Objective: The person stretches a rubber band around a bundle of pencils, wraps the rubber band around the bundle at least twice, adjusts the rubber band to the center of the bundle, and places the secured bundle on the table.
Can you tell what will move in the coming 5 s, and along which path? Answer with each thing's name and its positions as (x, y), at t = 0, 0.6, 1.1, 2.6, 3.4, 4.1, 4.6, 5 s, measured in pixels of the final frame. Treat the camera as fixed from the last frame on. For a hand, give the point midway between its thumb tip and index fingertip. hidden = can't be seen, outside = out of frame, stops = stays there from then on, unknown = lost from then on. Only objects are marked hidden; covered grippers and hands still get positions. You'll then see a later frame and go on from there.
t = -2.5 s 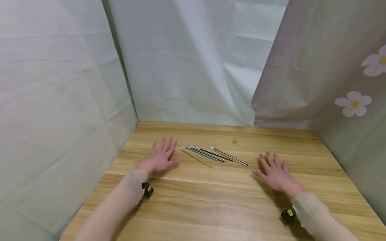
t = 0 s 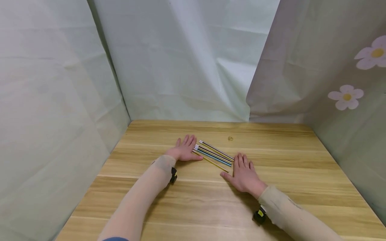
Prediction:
left hand: (193, 147) (197, 147) (195, 149) (189, 152) (202, 156) (201, 158) stops
right hand: (223, 164) (224, 164) (224, 163) (222, 157) (212, 157) (207, 158) stops

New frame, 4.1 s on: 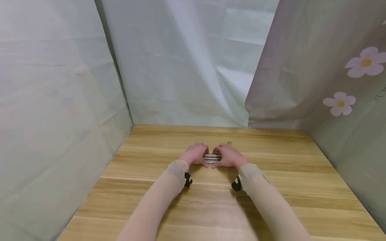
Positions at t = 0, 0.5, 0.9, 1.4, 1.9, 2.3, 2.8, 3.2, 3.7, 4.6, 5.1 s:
bundle of colored pencils: (212, 158) (212, 159) (211, 159) (211, 159) (211, 159) (211, 160) (210, 160) (210, 158) (211, 153) (213, 148) (211, 147)
left hand: (201, 161) (201, 162) (201, 162) (201, 163) (201, 163) (200, 164) (200, 165) (200, 162) (200, 156) (205, 150) (202, 150)
right hand: (206, 161) (207, 160) (207, 161) (208, 164) (207, 164) (208, 165) (208, 165) (207, 162) (209, 157) (211, 151) (218, 150)

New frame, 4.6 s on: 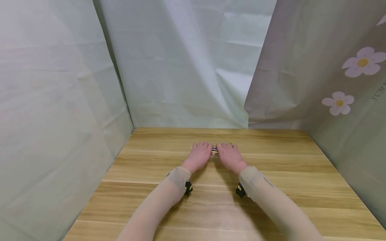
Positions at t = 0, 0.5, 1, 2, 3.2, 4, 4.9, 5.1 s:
bundle of colored pencils: (213, 149) (211, 148) (207, 148) (208, 148) (207, 148) (207, 149) (203, 152) (203, 152)
left hand: (205, 152) (202, 151) (197, 151) (199, 152) (200, 151) (200, 153) (196, 156) (196, 156)
right hand: (211, 153) (219, 151) (221, 153) (222, 151) (220, 152) (217, 152) (228, 147) (233, 146)

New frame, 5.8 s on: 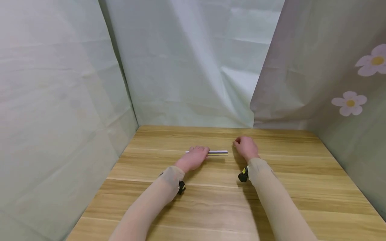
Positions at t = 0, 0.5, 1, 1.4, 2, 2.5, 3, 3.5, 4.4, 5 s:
yellow rubber band: (235, 143) (235, 143) (234, 143) (230, 148) (228, 146) (229, 150) (229, 149) (229, 150) (220, 148) (217, 147)
right hand: (229, 143) (229, 144) (229, 142) (224, 144) (223, 144) (224, 146) (223, 147) (223, 148) (214, 152) (210, 155)

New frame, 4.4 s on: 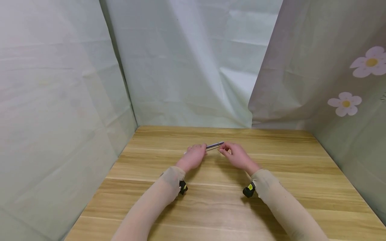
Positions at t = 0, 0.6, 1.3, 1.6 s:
bundle of colored pencils: (206, 148) (205, 146) (203, 147) (199, 143)
yellow rubber band: (219, 148) (216, 147) (209, 150) (213, 137)
left hand: (200, 153) (199, 151) (195, 153) (193, 148)
right hand: (213, 151) (209, 155) (201, 160) (206, 142)

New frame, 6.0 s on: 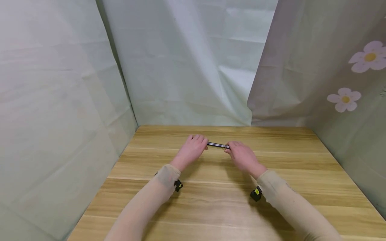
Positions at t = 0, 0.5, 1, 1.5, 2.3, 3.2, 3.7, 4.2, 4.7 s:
bundle of colored pencils: (213, 144) (215, 146) (215, 147) (217, 149) (216, 149) (215, 150) stops
yellow rubber band: (224, 147) (225, 149) (223, 148) (223, 150) (221, 151) (221, 152) stops
left hand: (199, 147) (201, 149) (202, 150) (207, 152) (205, 152) (205, 153) (208, 154) stops
right hand: (220, 150) (221, 153) (219, 151) (217, 154) (217, 155) (216, 153) (215, 156) (216, 156) (213, 158)

